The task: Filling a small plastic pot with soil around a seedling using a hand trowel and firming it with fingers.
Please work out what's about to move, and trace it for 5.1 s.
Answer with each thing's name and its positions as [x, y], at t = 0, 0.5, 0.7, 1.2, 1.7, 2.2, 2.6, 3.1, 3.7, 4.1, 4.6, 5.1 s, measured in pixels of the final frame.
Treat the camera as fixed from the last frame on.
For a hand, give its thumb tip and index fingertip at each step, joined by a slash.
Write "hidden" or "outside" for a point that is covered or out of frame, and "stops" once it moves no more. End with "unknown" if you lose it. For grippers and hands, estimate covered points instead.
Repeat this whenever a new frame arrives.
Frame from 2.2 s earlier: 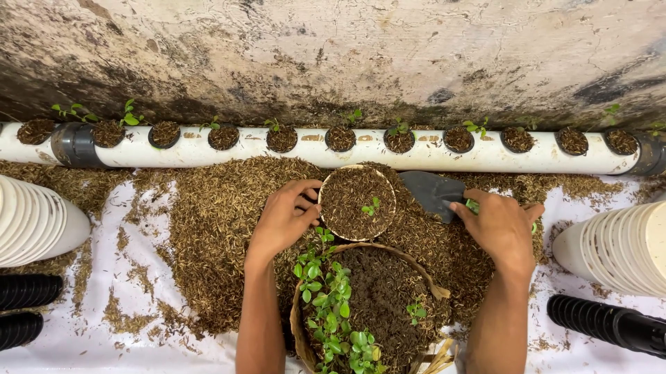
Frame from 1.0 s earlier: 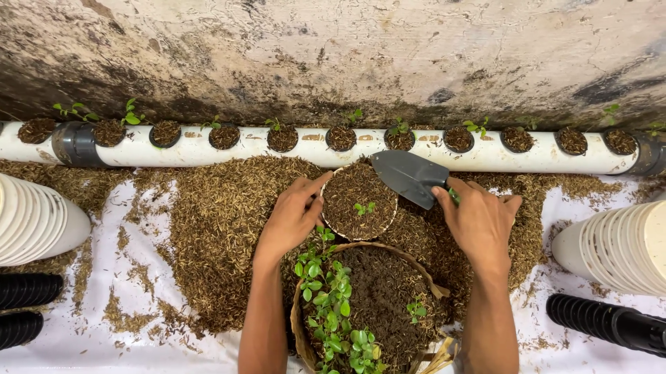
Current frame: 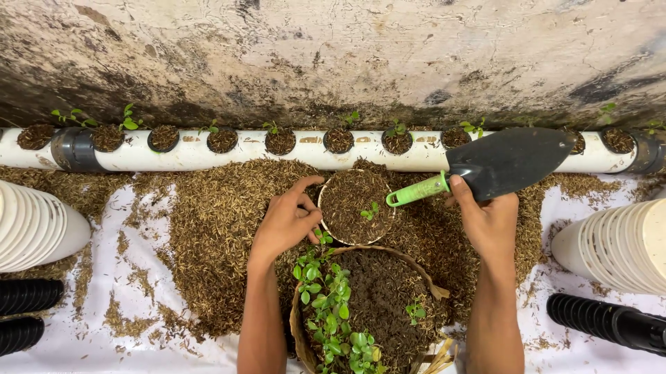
black hand trowel with green handle: [481, 171] [467, 177] [464, 175] [472, 174] [471, 176] [456, 190] [460, 192] [452, 192] [452, 192] [464, 191] [461, 190] [453, 200]
left hand: [316, 216]/[320, 185] [317, 204]/[323, 184] [316, 197]/[323, 179] [322, 223]/[321, 185] [318, 214]/[321, 189] [320, 216]/[319, 184] [319, 205]/[318, 180] [319, 201]/[335, 189] [319, 202]/[318, 184] [318, 199]/[318, 181] [337, 237]/[322, 184] [332, 232]/[325, 178]
right hand: [459, 176]/[452, 182] [442, 172]/[444, 176] [438, 171]/[444, 173] [454, 171]/[460, 169] [457, 173]/[457, 184] [443, 189]/[443, 180] [448, 195]/[448, 184] [437, 194]/[440, 184] [441, 194]/[443, 189] [452, 191]/[455, 186] [447, 190]/[449, 188] [438, 204]/[439, 202]

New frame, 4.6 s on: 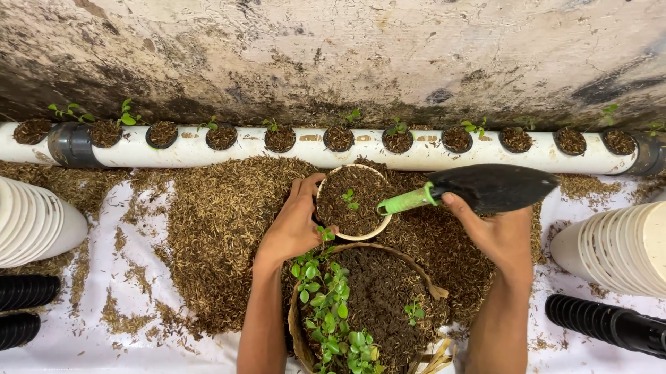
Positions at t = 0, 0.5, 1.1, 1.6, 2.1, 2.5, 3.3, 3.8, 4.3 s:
black hand trowel with green handle: [462, 191] [454, 202] [453, 208] [466, 185] [476, 177] [465, 176] [475, 174] [480, 172] [468, 174]
left hand: [337, 237]/[321, 184] [331, 232]/[325, 178] [326, 228]/[321, 178] [326, 230]/[318, 182] [324, 224]/[317, 183] [320, 210]/[318, 181] [321, 209]/[317, 182] [318, 204]/[317, 181] [322, 214]/[320, 186]
right hand: [448, 191]/[450, 190] [438, 205]/[439, 203] [441, 214]/[437, 209] [452, 179]/[449, 191] [469, 173]/[458, 189] [455, 170]/[448, 187] [466, 167]/[456, 176] [471, 167]/[463, 178] [459, 170]/[452, 177]

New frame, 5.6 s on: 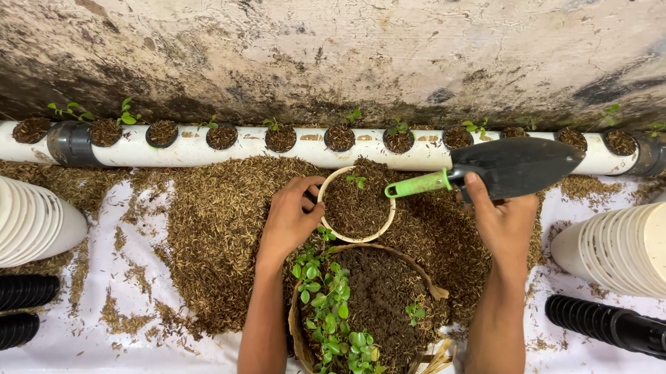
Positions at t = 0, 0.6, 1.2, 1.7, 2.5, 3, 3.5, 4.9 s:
black hand trowel with green handle: [483, 173] [471, 171] [469, 173] [467, 172] [462, 169] [480, 196] [472, 209] [455, 201]
left hand: [320, 208]/[321, 184] [322, 207]/[323, 182] [322, 199]/[324, 173] [322, 201]/[332, 178] [324, 202]/[337, 170] [320, 203]/[325, 168] [320, 201]/[326, 169] [344, 202]/[347, 170]
right hand: [477, 170]/[469, 175] [460, 169]/[453, 175] [455, 168]/[452, 178] [455, 168]/[450, 174] [455, 175]/[453, 168] [491, 211]/[503, 191] [481, 218]/[491, 204] [456, 203]/[460, 194]

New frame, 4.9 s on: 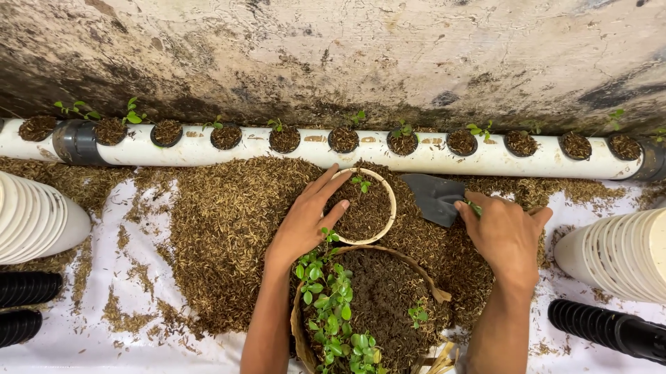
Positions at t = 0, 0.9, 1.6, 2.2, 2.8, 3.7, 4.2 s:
black hand trowel with green handle: [459, 204] [433, 192] [447, 182] [478, 200] [467, 199] [411, 189] [410, 186]
left hand: [348, 203]/[351, 172] [326, 195]/[335, 171] [321, 211]/[326, 174] [322, 213]/[321, 185] [320, 219]/[327, 184] [321, 213]/[327, 182] [317, 203]/[325, 181]
right hand: [460, 205]/[464, 196] [438, 201]/[447, 199] [451, 198]/[457, 190] [486, 209]/[490, 194] [466, 206]/[471, 197] [414, 197]/[424, 194] [413, 191]/[423, 188]

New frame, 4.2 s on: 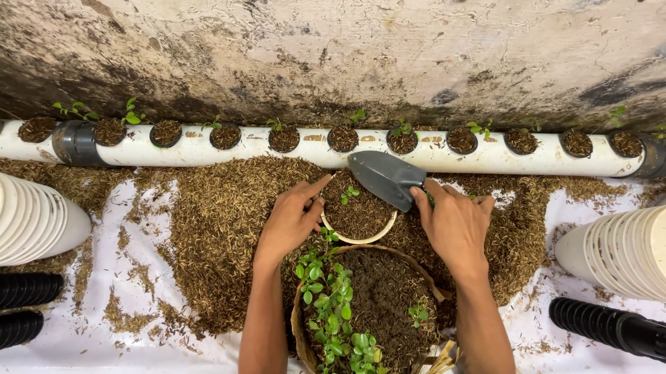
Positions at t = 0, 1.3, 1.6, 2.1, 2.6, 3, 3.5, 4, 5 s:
black hand trowel with green handle: [409, 185] [463, 200] [459, 196] [413, 191] [441, 190] [463, 200] [464, 201] [430, 209] [441, 191]
left hand: [315, 203]/[323, 181] [320, 200]/[319, 179] [317, 225]/[320, 190] [318, 207]/[323, 193] [319, 210]/[320, 188] [322, 221]/[322, 192] [321, 206]/[322, 190] stops
right hand: [412, 191]/[422, 187] [462, 204]/[467, 201] [462, 207]/[466, 208] [414, 201]/[425, 199] [448, 199]/[452, 200] [465, 203]/[471, 200] [463, 214]/[469, 211] [435, 219]/[443, 214] [444, 200]/[451, 197]

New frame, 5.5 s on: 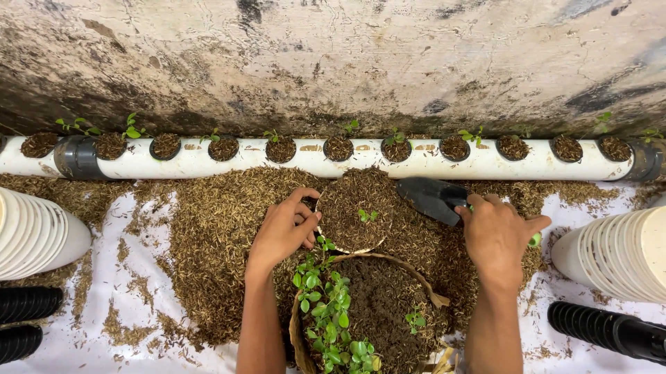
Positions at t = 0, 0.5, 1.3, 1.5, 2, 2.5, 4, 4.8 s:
black hand trowel with green handle: [459, 206] [442, 209] [424, 214] [428, 212] [422, 214] [415, 231] [416, 207] [411, 206]
right hand: [461, 207]/[465, 210] [440, 219]/[448, 216] [428, 222]/[435, 222] [434, 222]/[439, 217] [429, 223]/[432, 221] [423, 237]/[426, 227] [418, 213]/[427, 206] [413, 211]/[421, 208]

